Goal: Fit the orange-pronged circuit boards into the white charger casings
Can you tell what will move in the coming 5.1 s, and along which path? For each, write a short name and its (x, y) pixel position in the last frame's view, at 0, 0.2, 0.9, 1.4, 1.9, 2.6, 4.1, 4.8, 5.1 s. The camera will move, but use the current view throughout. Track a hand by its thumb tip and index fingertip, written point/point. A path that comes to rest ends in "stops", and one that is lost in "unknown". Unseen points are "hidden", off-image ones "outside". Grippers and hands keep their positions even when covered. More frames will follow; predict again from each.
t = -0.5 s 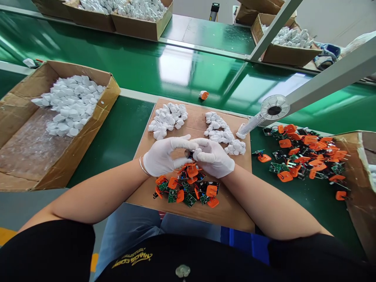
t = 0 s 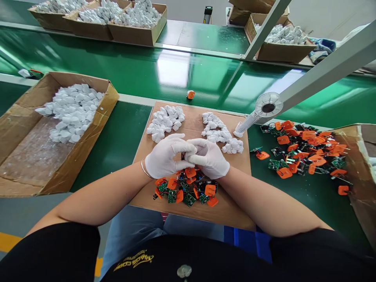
circuit board with orange plug: (184, 157) (185, 155) (188, 158) (189, 158) (188, 162) (195, 160) (192, 158) (194, 157) (191, 162)
left hand: (195, 163)/(195, 154) (193, 159)/(195, 150) (192, 159)/(194, 154) (192, 162)/(198, 146) (191, 167)/(197, 152) (193, 164)/(187, 164) (193, 164)/(202, 143) (193, 163)/(198, 137) (195, 168)/(199, 145)

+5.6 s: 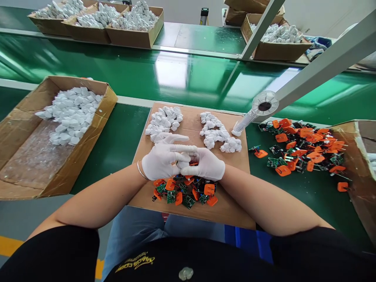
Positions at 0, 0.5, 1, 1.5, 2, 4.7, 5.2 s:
circuit board with orange plug: (193, 160) (193, 162) (190, 159) (190, 161) (188, 163) (145, 94) (145, 94)
white plastic casing piece: (184, 159) (184, 156) (183, 154) (183, 155) (186, 156) (139, 94) (139, 94)
left hand: (191, 167)/(190, 162) (190, 164)/(190, 161) (189, 160)/(188, 148) (189, 157)/(193, 146) (190, 159)/(192, 150) (185, 129)/(176, 121) unknown
right hand: (179, 173)/(176, 164) (179, 170)/(174, 161) (188, 155)/(182, 153) (187, 157)/(183, 155) (185, 156)/(188, 162) unknown

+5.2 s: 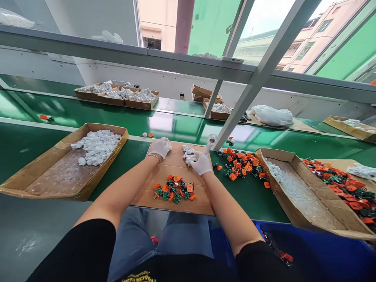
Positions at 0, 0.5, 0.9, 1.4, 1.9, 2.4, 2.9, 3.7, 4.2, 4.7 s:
circuit board with orange plug: hidden hidden hidden hidden hidden hidden hidden (171, 180) (173, 179) (177, 161)
right hand: (191, 160)/(194, 154) (183, 149)/(185, 146) (184, 150)/(186, 149) (188, 158)/(190, 157) (185, 156)/(188, 154) (190, 151)/(189, 151) (177, 165)/(177, 162) (182, 158)/(184, 158) (185, 157)/(184, 156) (181, 161)/(182, 158)

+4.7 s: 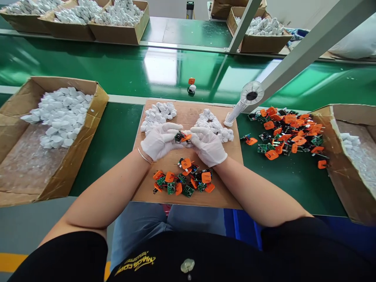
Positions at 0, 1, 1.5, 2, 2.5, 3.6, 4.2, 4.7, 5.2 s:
circuit board with orange plug: (183, 138) (185, 135) (185, 139) (183, 141) (181, 141) (183, 143) (184, 145) (185, 151) (184, 153)
white plastic casing piece: hidden hidden hidden hidden hidden (188, 138) (187, 140) (190, 150) hidden
left hand: (179, 134)/(179, 130) (183, 137)/(182, 126) (187, 143)/(187, 131) (183, 139)/(183, 129) (182, 141)/(185, 131) (185, 144)/(186, 131) (185, 145)/(187, 135) (189, 154)/(193, 146) (191, 155)/(195, 145)
right hand: (190, 138)/(191, 132) (192, 137)/(187, 142) (191, 139)/(190, 143) (186, 149)/(182, 148) (189, 141)/(191, 133) (187, 142)/(191, 137) (188, 142)/(186, 139) (190, 155)/(183, 148) (188, 155)/(189, 149)

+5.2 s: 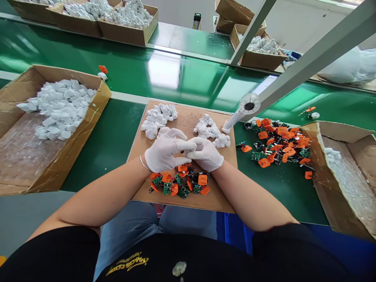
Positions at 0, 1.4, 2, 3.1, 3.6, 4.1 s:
circuit board with orange plug: (183, 154) (185, 155) (186, 155) (190, 153) (191, 159) (192, 163)
left hand: (189, 156)/(194, 147) (189, 158)/(194, 146) (187, 158)/(195, 145) (188, 153)/(186, 150) (191, 157)/(199, 143) (194, 160)/(199, 148)
right hand: (187, 156)/(188, 150) (186, 157)/(179, 150) (186, 156)/(184, 153) (182, 158)/(183, 154) (191, 151)/(187, 155) (192, 160)/(189, 159)

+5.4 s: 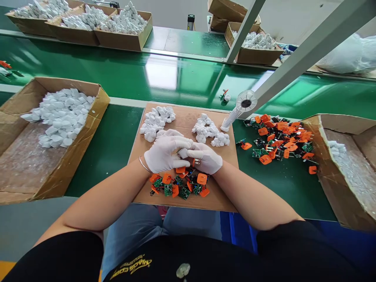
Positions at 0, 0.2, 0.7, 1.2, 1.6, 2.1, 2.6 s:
circuit board with orange plug: (193, 162) (192, 162) (192, 160) (192, 159) (187, 154) (188, 159) (186, 157)
left hand: (191, 160)/(193, 151) (190, 158)/(191, 152) (189, 161)/(188, 161) (186, 166)/(183, 163) (188, 157)/(187, 149) (186, 151)/(191, 143) (185, 152)/(190, 147)
right hand: (183, 155)/(186, 157) (185, 156)/(180, 154) (185, 169)/(185, 163) (179, 170)/(189, 166) (186, 159)/(181, 157) (185, 154)/(179, 149) (181, 151)/(181, 149)

